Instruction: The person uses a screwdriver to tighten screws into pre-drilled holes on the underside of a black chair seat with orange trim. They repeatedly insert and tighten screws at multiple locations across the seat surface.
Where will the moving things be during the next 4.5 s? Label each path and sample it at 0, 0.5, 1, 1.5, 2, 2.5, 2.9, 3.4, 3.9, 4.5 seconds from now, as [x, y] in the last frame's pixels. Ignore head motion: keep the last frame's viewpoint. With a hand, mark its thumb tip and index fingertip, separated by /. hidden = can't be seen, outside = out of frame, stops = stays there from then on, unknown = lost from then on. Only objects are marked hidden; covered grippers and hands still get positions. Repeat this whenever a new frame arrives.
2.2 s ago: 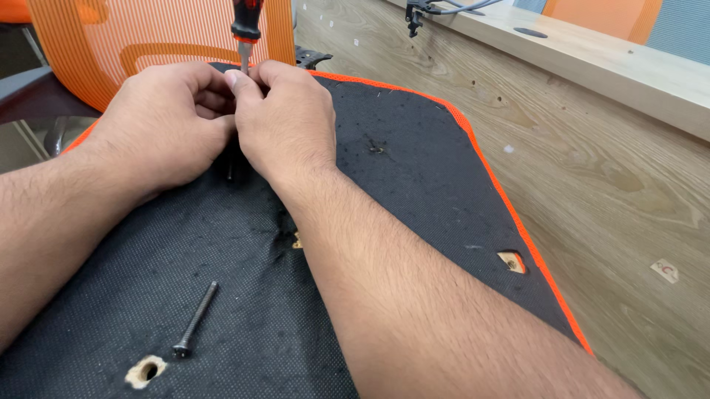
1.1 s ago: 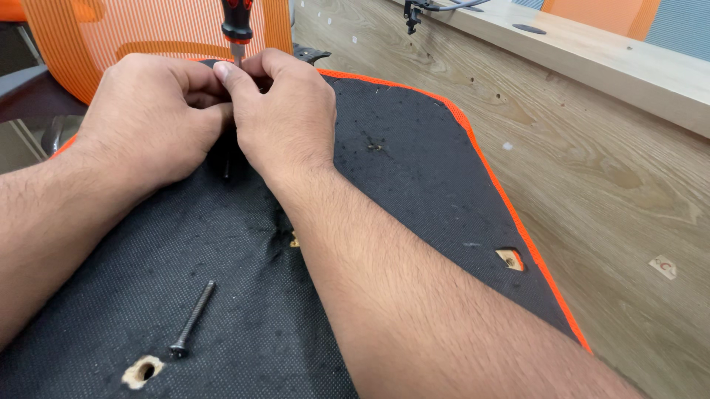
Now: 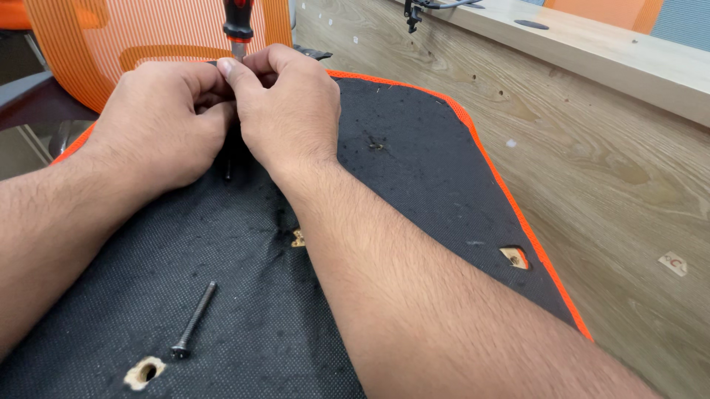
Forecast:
left hand: [233, 99]/[233, 100] [239, 101]/[240, 90] [238, 97]/[239, 91] [235, 95]/[233, 93] [232, 96]/[231, 95] [237, 99]/[236, 91] [240, 98]/[235, 83] [235, 101]/[235, 85] [237, 104]/[239, 84] [237, 98]/[240, 89]
right hand: [231, 66]/[243, 78] [235, 58]/[240, 82] [230, 62]/[240, 76] [230, 64]/[243, 75] [230, 64]/[245, 80] [233, 51]/[255, 16] [218, 44]/[240, 30] [224, 39]/[253, 31] [219, 45]/[251, 39] [237, 35]/[243, 26]

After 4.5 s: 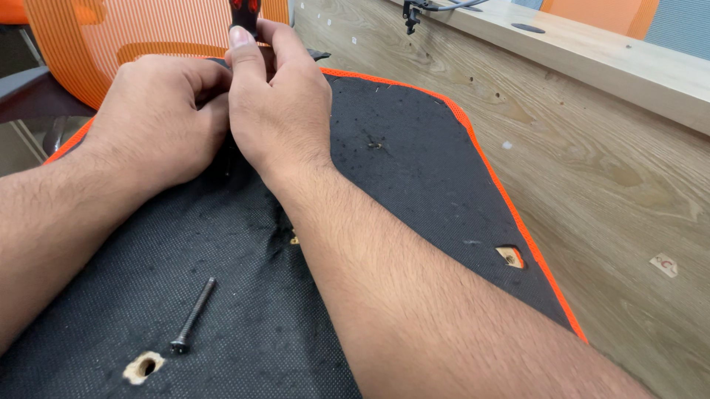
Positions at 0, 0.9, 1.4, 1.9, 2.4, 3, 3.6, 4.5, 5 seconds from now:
right hand: [238, 34]/[244, 25] [227, 27]/[240, 12] [222, 38]/[244, 26] [232, 38]/[243, 19] [229, 36]/[246, 31] [223, 34]/[245, 23] [243, 36]/[246, 27] [232, 37]/[248, 27] [231, 32]/[245, 20]

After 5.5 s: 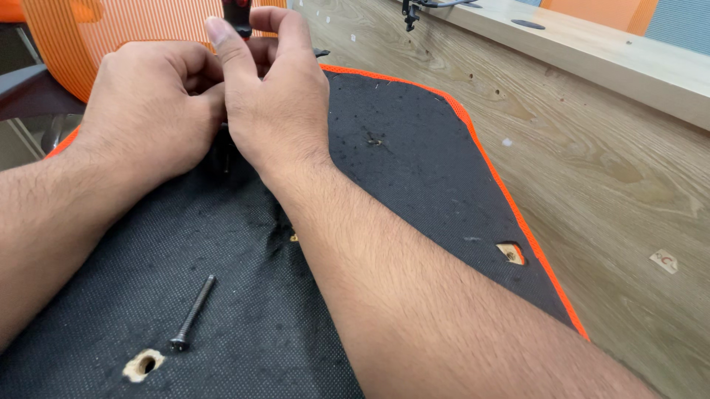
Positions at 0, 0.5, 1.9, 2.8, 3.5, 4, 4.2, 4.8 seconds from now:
red and black screwdriver: [237, 31] [220, 28] [247, 35] [205, 9] [196, 15] [209, 18] [207, 17] [208, 11]
left hand: [235, 81]/[228, 83] [228, 84]/[220, 80] [219, 100]/[217, 84] [204, 71]/[196, 83] [206, 84]/[211, 79] [208, 90]/[211, 73] [205, 98]/[222, 80] [203, 80]/[204, 75]
right hand: [221, 35]/[250, 28] [234, 30]/[240, 25] [212, 17]/[230, 41] [197, 35]/[207, 28] [199, 47]/[211, 24] [200, 43]/[222, 28] [205, 46]/[218, 43] [209, 46]/[221, 22]

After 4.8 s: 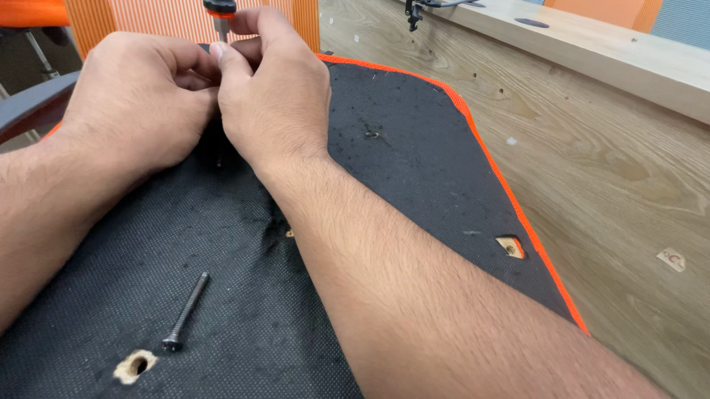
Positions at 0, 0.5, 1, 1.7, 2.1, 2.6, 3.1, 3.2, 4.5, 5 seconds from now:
red and black screwdriver: [221, 14] [221, 15] [220, 15] [212, 9] [211, 4] [216, 9] [214, 9] [208, 8] [219, 15] [226, 10]
left hand: [214, 81]/[215, 77] [221, 89]/[221, 79] [221, 90]/[234, 84] [226, 80]/[239, 91] [220, 85]/[234, 89] [216, 82]/[222, 85] [210, 81]/[213, 87] [212, 84]/[219, 78] [218, 86]/[217, 85] [221, 86]/[220, 87]
right hand: [221, 48]/[233, 25] [217, 48]/[221, 52] [215, 46]/[223, 52] [211, 52]/[210, 60] [213, 50]/[217, 54] [211, 55]/[213, 62] [208, 53]/[212, 59] [208, 52]/[218, 54] [219, 52]/[229, 38] [222, 53]/[228, 57]

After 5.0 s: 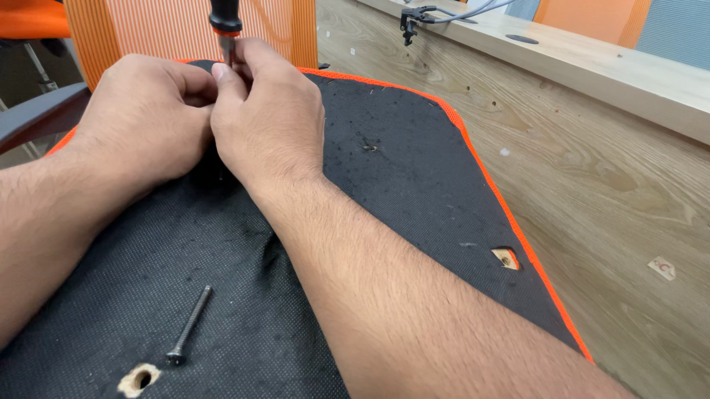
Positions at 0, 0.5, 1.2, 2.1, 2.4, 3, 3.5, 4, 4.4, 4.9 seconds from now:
red and black screwdriver: [226, 32] [224, 32] [221, 34] [241, 27] [229, 32] [225, 29] [216, 34] [212, 33] [226, 32] [221, 31]
left hand: [220, 104]/[220, 103] [222, 100]/[219, 103] [226, 107]/[227, 96] [221, 114]/[233, 97] [231, 110]/[240, 88] [217, 107]/[221, 105] [221, 116]/[221, 104] [224, 111]/[216, 112] [224, 108]/[219, 106] [230, 109]/[235, 97]
right hand: [222, 73]/[227, 76] [221, 68]/[224, 54] [218, 69]/[226, 57] [232, 61]/[242, 44] [221, 69]/[243, 53] [222, 64]/[228, 53] [211, 67]/[219, 58] [215, 68]/[218, 61] [218, 67]/[225, 75] [214, 66]/[221, 73]

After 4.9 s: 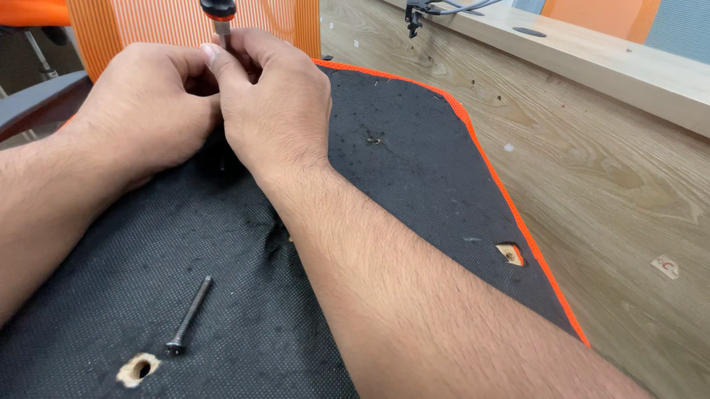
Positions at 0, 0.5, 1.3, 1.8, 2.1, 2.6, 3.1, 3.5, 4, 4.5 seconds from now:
red and black screwdriver: [221, 18] [219, 20] [226, 22] [235, 25] [234, 21] [229, 22] [222, 19] [215, 12] [180, 23] [221, 10]
left hand: [230, 99]/[236, 87] [230, 100]/[236, 90] [228, 91]/[220, 86] [233, 87]/[228, 91] [232, 89]/[235, 92] [234, 79]/[232, 78] [220, 88]/[216, 93] [222, 92]/[219, 89] [206, 88]/[207, 90] [220, 83]/[217, 82]
right hand: [214, 53]/[221, 61] [215, 50]/[221, 53] [219, 51]/[225, 62] [225, 51]/[236, 58] [231, 50]/[245, 41] [217, 39]/[230, 51] [222, 48]/[229, 40] [231, 51]/[227, 46] [198, 59]/[216, 64] [224, 49]/[231, 40]

